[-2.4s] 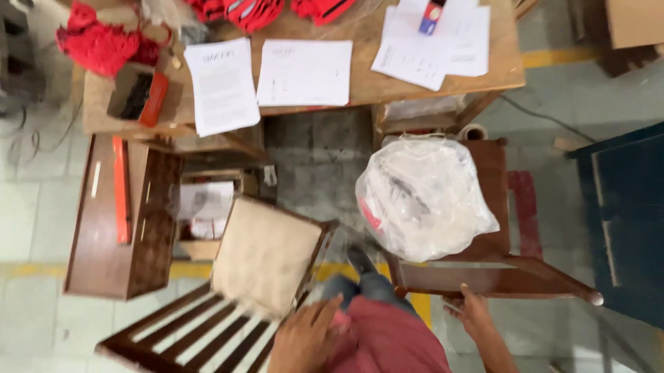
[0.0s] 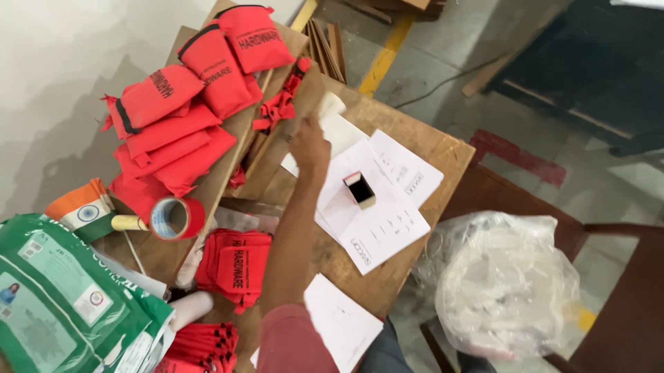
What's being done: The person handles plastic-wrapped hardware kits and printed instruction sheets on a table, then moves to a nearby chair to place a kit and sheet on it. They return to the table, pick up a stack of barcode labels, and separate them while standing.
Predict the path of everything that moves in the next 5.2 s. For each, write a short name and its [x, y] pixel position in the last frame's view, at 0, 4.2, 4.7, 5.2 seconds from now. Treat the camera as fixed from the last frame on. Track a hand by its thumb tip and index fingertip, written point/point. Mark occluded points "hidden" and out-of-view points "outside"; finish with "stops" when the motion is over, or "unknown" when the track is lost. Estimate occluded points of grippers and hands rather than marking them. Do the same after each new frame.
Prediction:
clear plastic bag of hardware: [503, 283] [399, 130] stops
brown wooden chair with plain seat: [576, 249] [576, 249] [576, 249] [474, 252]
rubber-banded stack of white labels: [330, 107] hidden hidden outside
right hand: [587, 352]/[591, 357] [384, 125]/[386, 121] [561, 217]/[595, 195] [547, 362]/[549, 339]

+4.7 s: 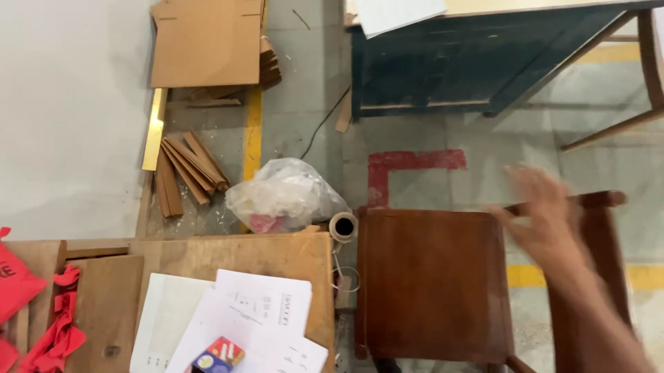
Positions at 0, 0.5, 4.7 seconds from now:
right hand: [490, 216]/[507, 174] outside/[567, 342] unknown

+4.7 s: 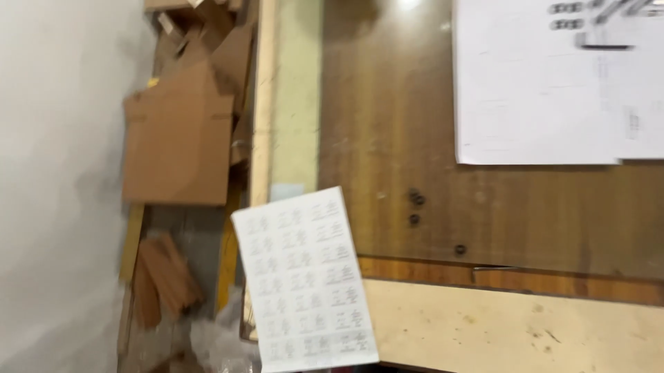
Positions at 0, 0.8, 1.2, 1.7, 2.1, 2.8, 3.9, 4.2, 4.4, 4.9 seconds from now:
rubber-banded stack of white labels: hidden outside [417, 316] [445, 330] [387, 311] [409, 308] stops
long strip of barcode labels: hidden hidden hidden [428, 296] [437, 306] [460, 355] [467, 372] [454, 358] outside outside

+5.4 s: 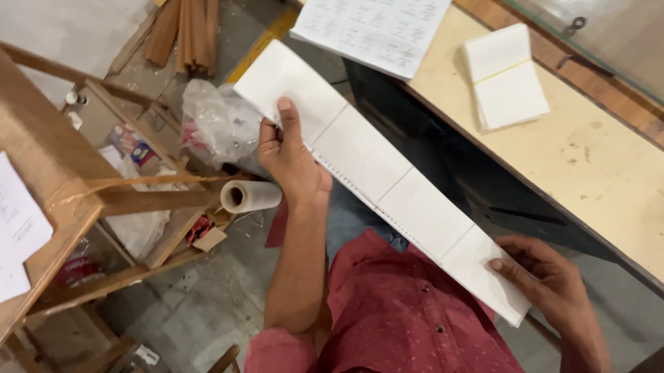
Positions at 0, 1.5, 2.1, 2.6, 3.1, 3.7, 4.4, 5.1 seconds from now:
long strip of barcode labels: [379, 186] [336, 109] [364, 78] [349, 87] [291, 84] [273, 75] [264, 70] [266, 76]
left hand: [284, 104]/[292, 103] [329, 192]/[333, 178] [361, 238]/[366, 238] [373, 245]/[376, 244] [283, 87]/[234, 32] [214, 31]/[221, 16] outside outside
right hand: [497, 264]/[498, 241] outside unknown

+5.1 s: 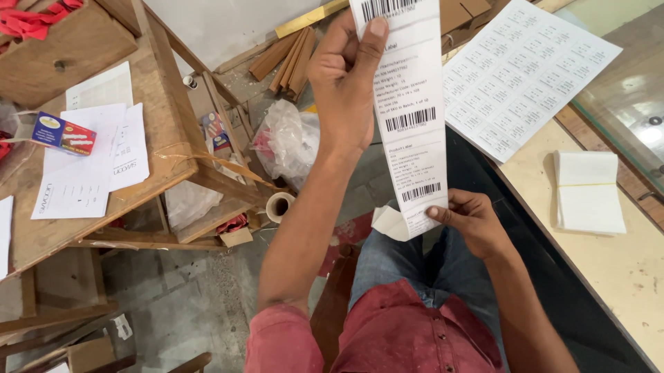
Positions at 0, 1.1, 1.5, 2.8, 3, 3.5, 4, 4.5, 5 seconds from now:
long strip of barcode labels: [411, 124] [404, 156] [411, 178] [390, 166] [397, 166] [386, 170] [383, 182] [375, 185] [370, 179]
left hand: [377, 31]/[386, 22] [399, 129]/[391, 104] [381, 161]/[388, 124] [350, 99]/[310, 58] [366, 120]/[330, 81] [365, 141]/[318, 92] [329, 100]/[281, 63] [303, 88]/[284, 67] [285, 85]/[265, 69]
right hand: [433, 211]/[426, 201] [432, 207]/[427, 201] [432, 206]/[428, 201] [432, 224]/[426, 208] [433, 217]/[427, 206] [430, 242]/[423, 225] [436, 250]/[427, 232] [439, 248]/[426, 232] [439, 244]/[426, 233]

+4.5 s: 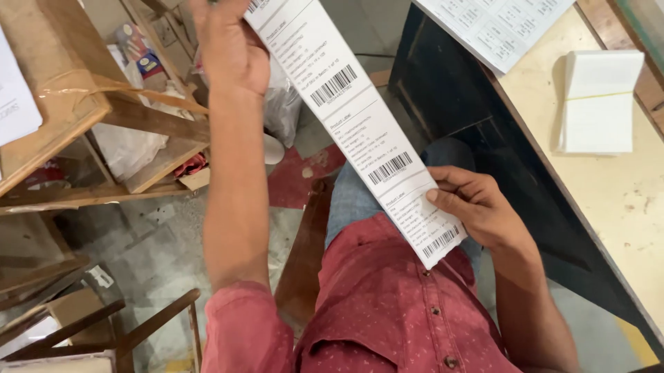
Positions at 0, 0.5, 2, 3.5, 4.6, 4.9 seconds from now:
long strip of barcode labels: [353, 124] [348, 117] [376, 142] [360, 58] [390, 113] [338, 182]
left hand: outside outside [328, 154]/[337, 126] [363, 141]/[357, 111] [390, 206]/[381, 172] [317, 201]/[307, 190]
right hand: [431, 194]/[417, 176] [432, 189]/[418, 176] [401, 176]/[393, 162] outside [382, 110]/[395, 70] [367, 158]/[356, 158]

